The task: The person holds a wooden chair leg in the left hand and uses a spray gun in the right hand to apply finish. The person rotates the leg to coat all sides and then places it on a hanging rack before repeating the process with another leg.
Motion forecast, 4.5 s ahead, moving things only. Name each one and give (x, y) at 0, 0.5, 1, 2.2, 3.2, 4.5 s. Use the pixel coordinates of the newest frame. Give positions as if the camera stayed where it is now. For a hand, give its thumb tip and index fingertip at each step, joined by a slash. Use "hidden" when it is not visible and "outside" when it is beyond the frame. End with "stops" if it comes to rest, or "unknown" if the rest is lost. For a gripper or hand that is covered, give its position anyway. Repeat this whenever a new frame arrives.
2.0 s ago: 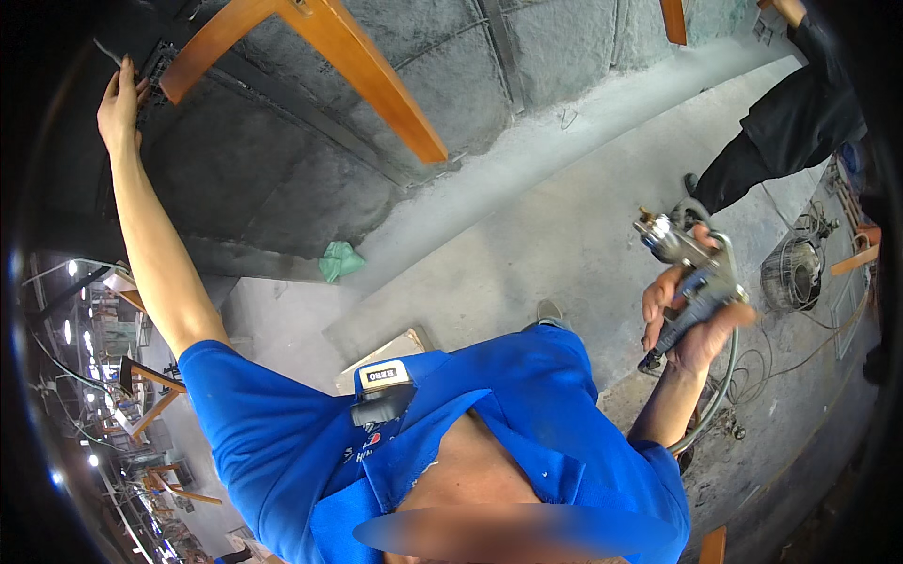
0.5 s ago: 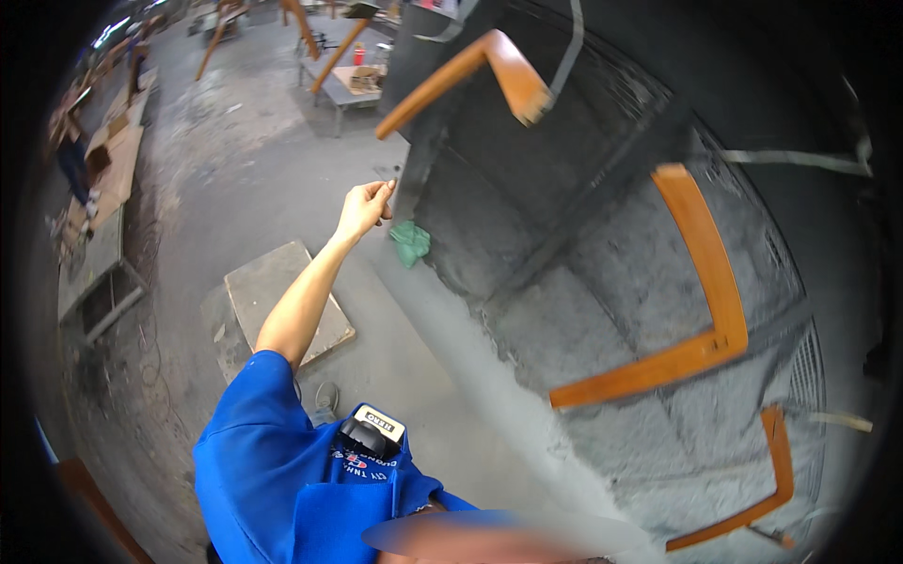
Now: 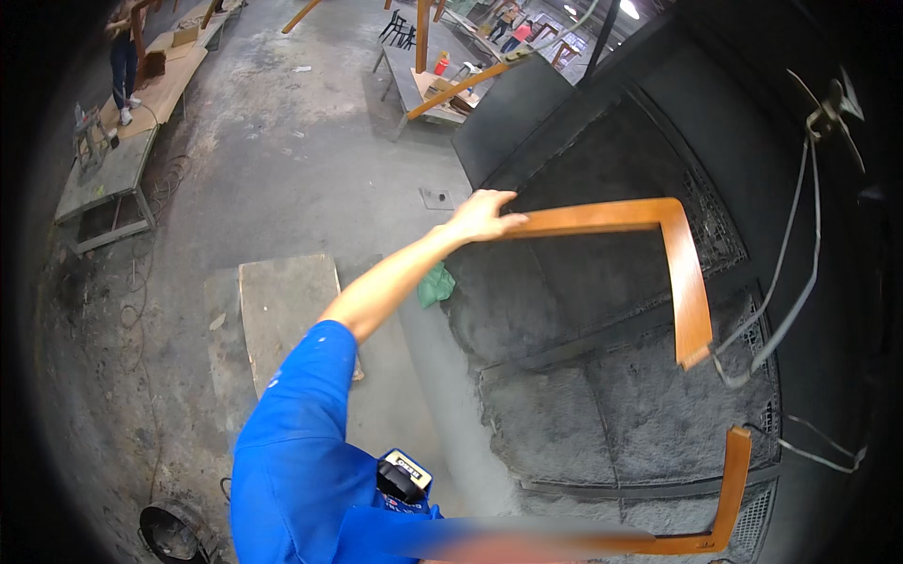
metal spray gun: hidden hidden (600, 510) (798, 503) outside outside
L-shaped wooden chair leg: (669, 217) (665, 222) (671, 242) (659, 238) (682, 246) (664, 240)
left hand: (524, 224)/(510, 196) (553, 262)/(542, 234) (556, 315)/(535, 298) (545, 241)/(545, 227) (542, 293)/(541, 282) (472, 263)/(463, 262)
right hand: (505, 504)/(483, 512) (513, 507)/(487, 513) (598, 555)/(581, 490) unknown

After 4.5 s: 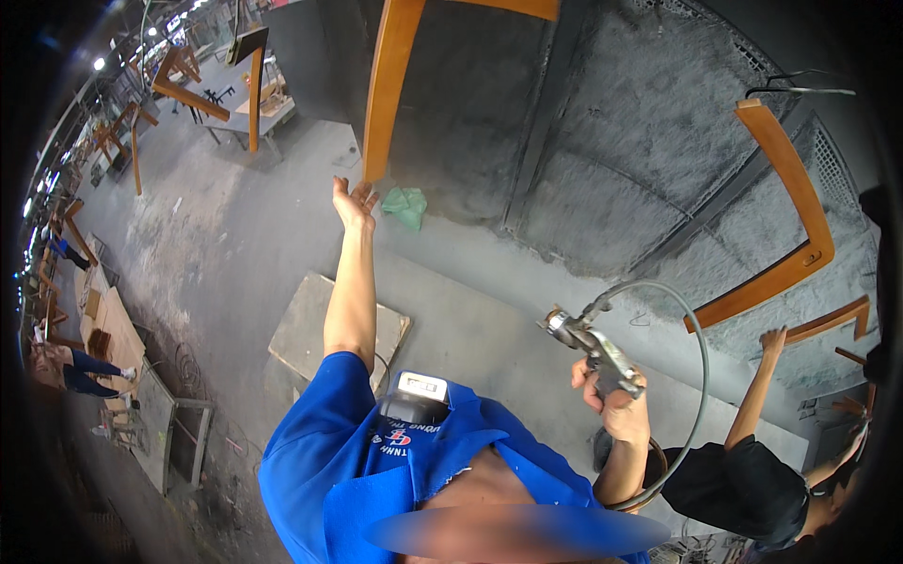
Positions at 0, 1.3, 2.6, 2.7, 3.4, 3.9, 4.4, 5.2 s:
metal spray gun: (600, 352) (667, 377) (605, 362) (613, 364) (612, 364) (607, 359) (598, 364) (656, 395)
L-shaped wooden chair leg: (401, 14) (437, 34) (565, 44) (582, 53) (627, 89) (577, 81) (565, 31) (626, 38)
left hand: (335, 179)/(343, 183) (363, 155)/(376, 161) (783, 101)/(708, 80) (787, 120)/(706, 98) (733, 104)/(687, 89) (661, 65)/(646, 50) (548, 4)/outside outside
right hand: (625, 404)/(587, 331) (683, 439)/(619, 375) (625, 395)/(563, 385) (642, 408)/(572, 384) (625, 393)/(576, 380) (619, 407)/(592, 343) (611, 395)/(567, 373) (680, 471)/(656, 364)

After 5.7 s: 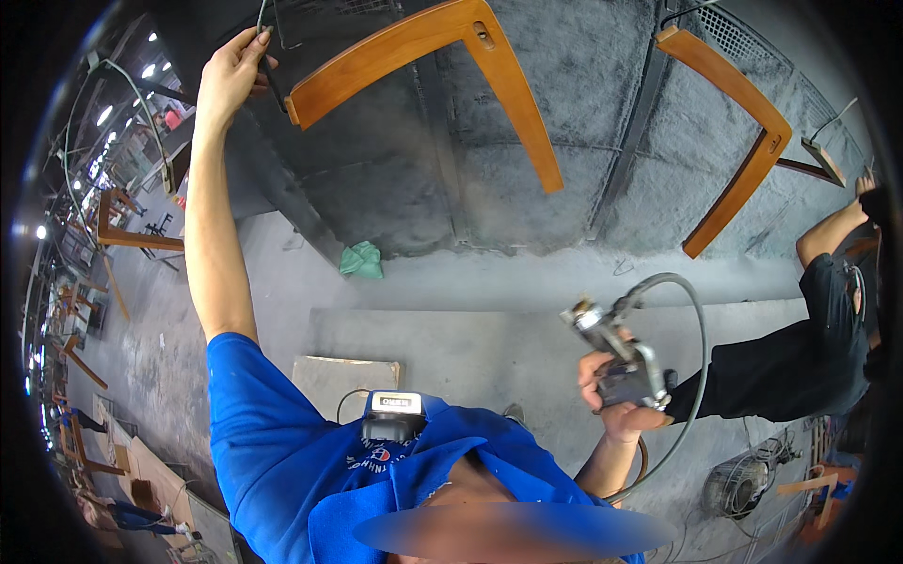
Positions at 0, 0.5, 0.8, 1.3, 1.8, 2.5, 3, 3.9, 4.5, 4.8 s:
metal spray gun: (624, 360) (703, 405) (657, 384) (637, 381) (657, 401) (775, 423) (669, 440) (705, 380) (508, 353) (435, 332)
L-shaped wooden chair leg: (473, 20) (478, 28) (486, 27) (480, 25) (483, 37) (452, 30) (420, 19) (547, 51) stops
left hand: (266, 33)/(270, 28) (274, 31)/(277, 27) (275, 30)/(276, 28) (276, 54)/(272, 43) (284, 66)/(278, 56) (327, 19)/(317, 16) (321, 15)/(316, 17) (401, 100)/(412, 105) (374, 363)/(378, 366) (344, 430)/(374, 441)
right hand: (666, 427)/(617, 321) (710, 495)/(703, 348) (676, 425)/(638, 373) (652, 415)/(607, 391) (682, 467)/(644, 379) (787, 504)/(714, 431) (693, 458)/(635, 461) (736, 424)/(697, 357) (519, 340)/(513, 372) (437, 317)/(440, 339)

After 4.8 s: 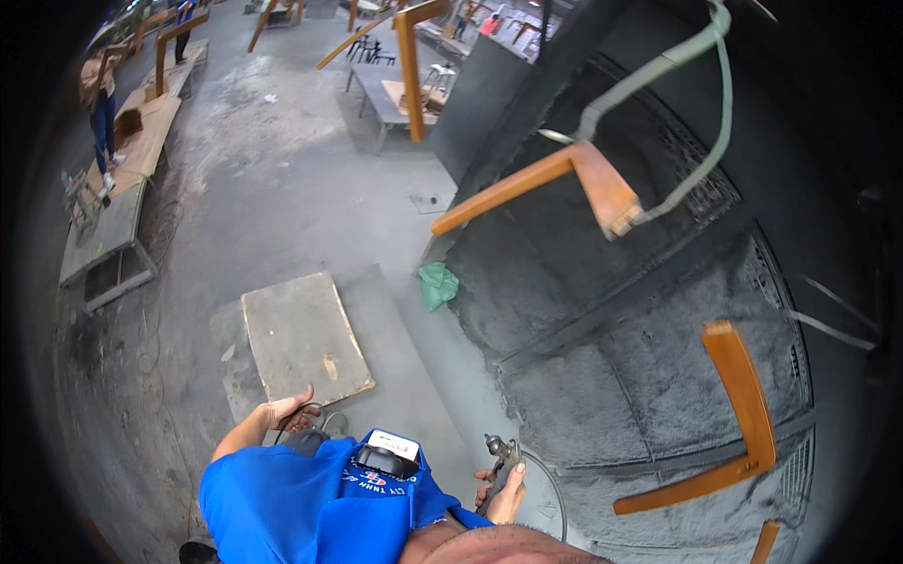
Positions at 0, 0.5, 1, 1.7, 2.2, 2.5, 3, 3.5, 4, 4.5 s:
metal spray gun: (502, 462) (458, 382) (482, 406) (507, 429) (581, 480) (616, 504) (606, 498) (824, 431) (864, 364) (687, 514)
L-shaped wooden chair leg: (581, 157) (581, 157) (581, 157) (572, 156) (647, 217) (684, 301) (628, 200) (563, 143) (563, 152) (579, 149)
left hand: (319, 390)/(319, 417) (322, 392)/(313, 416) (318, 356)/(308, 359) (486, 260)/(480, 240) (437, 293)/(435, 291) (444, 302)/(438, 301) (446, 282)/(445, 283) (465, 233)/(464, 219) (470, 218)/(472, 204) (474, 243)/(479, 230)
right hand: (524, 463)/(492, 464) (479, 378)/(450, 397) (497, 401)/(466, 410) (517, 434)/(522, 422) (569, 522)/(594, 462) (618, 547)/(622, 487) (623, 536)/(632, 475) (830, 477)/(789, 428) unknown

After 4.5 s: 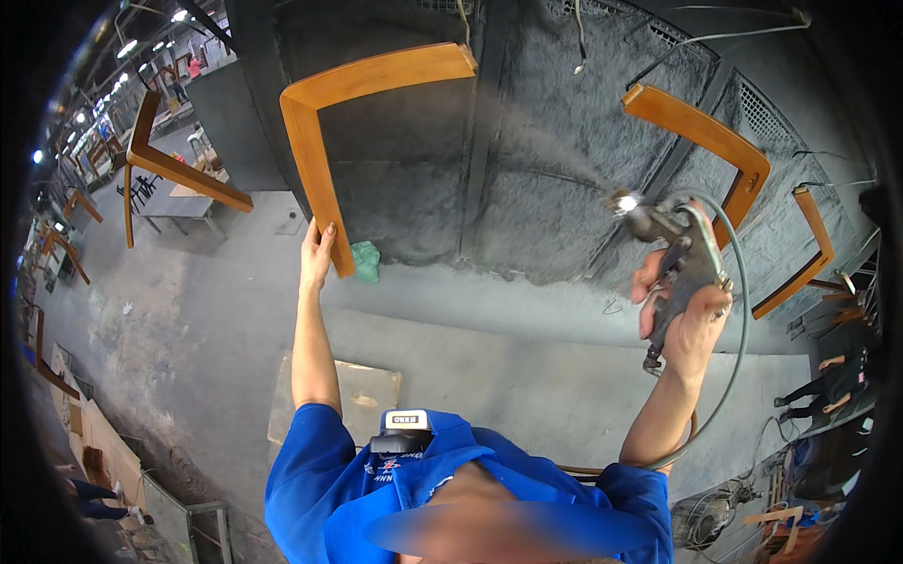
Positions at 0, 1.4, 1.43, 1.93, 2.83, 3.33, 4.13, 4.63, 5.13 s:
metal spray gun: (684, 261) (648, 342) (651, 343) (577, 369) (587, 376) (652, 370) (776, 244) (783, 370) (694, 419)
L-shaped wooden chair leg: (298, 100) (326, 110) (326, 110) (326, 110) (326, 110) (394, 82) (481, 112) (538, 103) (546, 91)
left hand: (331, 224)/(326, 210) (338, 263)/(341, 263) (336, 271)/(343, 272) (334, 370)/(347, 372) (299, 267)/(316, 268) (361, 155)/(392, 157) (476, 197)/(479, 163) (504, 161)/(509, 141) (520, 143)/(522, 129)
right hand: (729, 298)/(674, 217) (705, 420)/(658, 290) (710, 422)/(666, 289) (592, 368)/(571, 347) (604, 395)/(586, 358) (700, 427)/(666, 329) (819, 289)/(773, 194) (813, 450)/(813, 328) (727, 437)/(697, 397)

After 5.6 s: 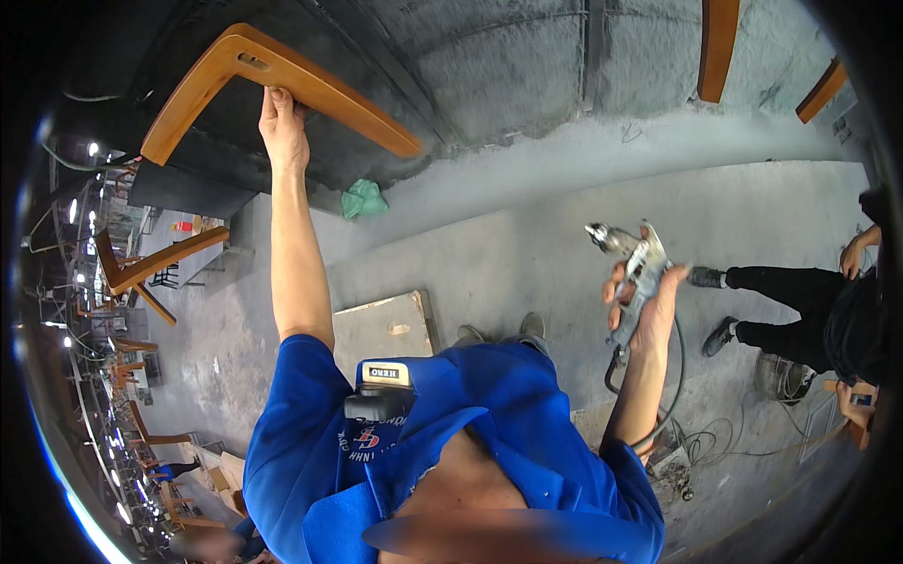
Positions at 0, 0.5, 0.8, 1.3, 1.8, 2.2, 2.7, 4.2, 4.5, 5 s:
metal spray gun: (635, 268) (623, 246) (616, 263) (518, 374) (438, 482) (396, 485) (517, 380) (597, 306) (556, 416) (504, 321)
L-shaped wooden chair leg: (240, 47) (237, 66) (261, 49) (311, 26) outside outside outside outside (276, 1) (251, 54)
left hand: (275, 89)/(282, 70) (274, 104)/(287, 92) (165, 170)/(168, 161) (103, 134)/(106, 117) (103, 129)/(112, 103) (113, 110)/(123, 86) (116, 104)/(126, 86) (98, 128)/(108, 107) (85, 131)/(93, 95) unknown
right hand: (686, 269)/(633, 238) (668, 236)/(616, 221) (643, 254)/(615, 248) (507, 455)/(553, 307) (419, 549)/(485, 438) (389, 547)/(417, 439) (515, 395)/(527, 336) (612, 331)/(608, 266) (591, 516)/(560, 389) (494, 348)/(497, 300)

